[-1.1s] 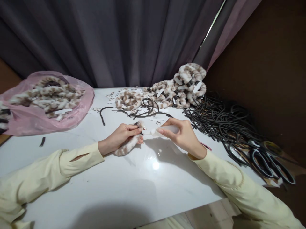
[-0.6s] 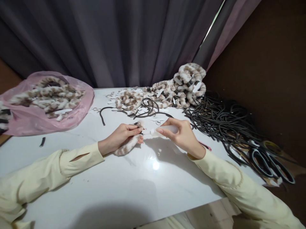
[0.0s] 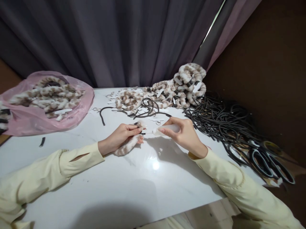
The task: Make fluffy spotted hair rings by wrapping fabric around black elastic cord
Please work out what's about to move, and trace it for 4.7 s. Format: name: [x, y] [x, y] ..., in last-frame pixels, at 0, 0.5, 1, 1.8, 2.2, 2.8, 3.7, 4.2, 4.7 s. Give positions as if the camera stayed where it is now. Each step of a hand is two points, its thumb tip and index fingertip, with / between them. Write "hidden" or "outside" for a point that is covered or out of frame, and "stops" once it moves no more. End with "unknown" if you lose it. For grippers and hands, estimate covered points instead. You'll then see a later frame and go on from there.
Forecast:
fluffy spotted hair ring with black cord: [131, 144] [132, 143] [133, 143] [132, 142] [128, 136] [127, 138] [126, 139] [127, 139] [129, 138]
small white glue bottle: [168, 129] [177, 107] [179, 107] [176, 109] stops
small metal thread snips: [206, 146] [206, 146] [206, 146] [187, 134] [148, 121] [140, 130] stops
left hand: [144, 130]/[145, 133] [144, 130]/[145, 131] [145, 132]/[147, 132] [145, 130]/[148, 132] [139, 120]/[144, 122] [137, 120]/[144, 123] [138, 121]/[142, 129] [138, 122]/[141, 127] [137, 121]/[142, 126]
right hand: [159, 128]/[164, 130] [178, 106]/[175, 105] [174, 111]/[177, 108] [192, 133]/[190, 137] [162, 116]/[167, 123] [151, 137]/[156, 136] stops

